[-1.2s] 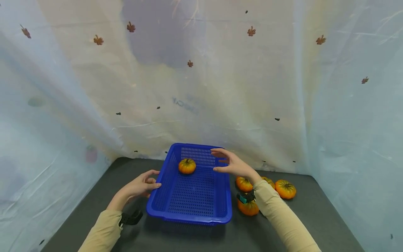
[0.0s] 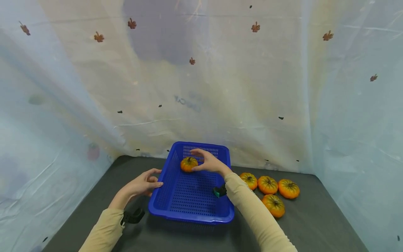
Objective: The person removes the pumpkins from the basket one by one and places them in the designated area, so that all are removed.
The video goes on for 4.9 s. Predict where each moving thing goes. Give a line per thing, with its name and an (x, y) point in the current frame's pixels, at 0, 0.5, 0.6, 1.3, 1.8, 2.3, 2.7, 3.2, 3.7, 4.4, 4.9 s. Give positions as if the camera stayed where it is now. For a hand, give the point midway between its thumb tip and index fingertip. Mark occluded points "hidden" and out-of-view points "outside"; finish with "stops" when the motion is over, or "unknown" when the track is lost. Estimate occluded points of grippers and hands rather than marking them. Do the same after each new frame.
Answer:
small orange pumpkin: (189, 165) (189, 165) (189, 165) (189, 164) (189, 164) (188, 165) (184, 171) (182, 174) (182, 177) (183, 178) (183, 173)
right hand: (188, 161) (185, 163) (186, 163) (183, 165) (186, 164) (185, 165) (183, 170) (181, 173) (180, 175) (180, 177) (181, 172)

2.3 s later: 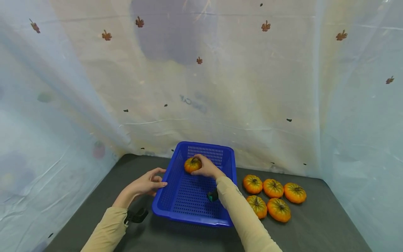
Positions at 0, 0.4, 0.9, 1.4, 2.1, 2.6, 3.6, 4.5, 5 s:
small orange pumpkin: (193, 165) (188, 171) (187, 175) (186, 177) (187, 178) (187, 174) (223, 164) (274, 177) (304, 195)
right hand: (190, 166) (187, 171) (186, 173) (185, 176) (184, 177) (185, 173) (220, 163) (271, 176) (302, 193)

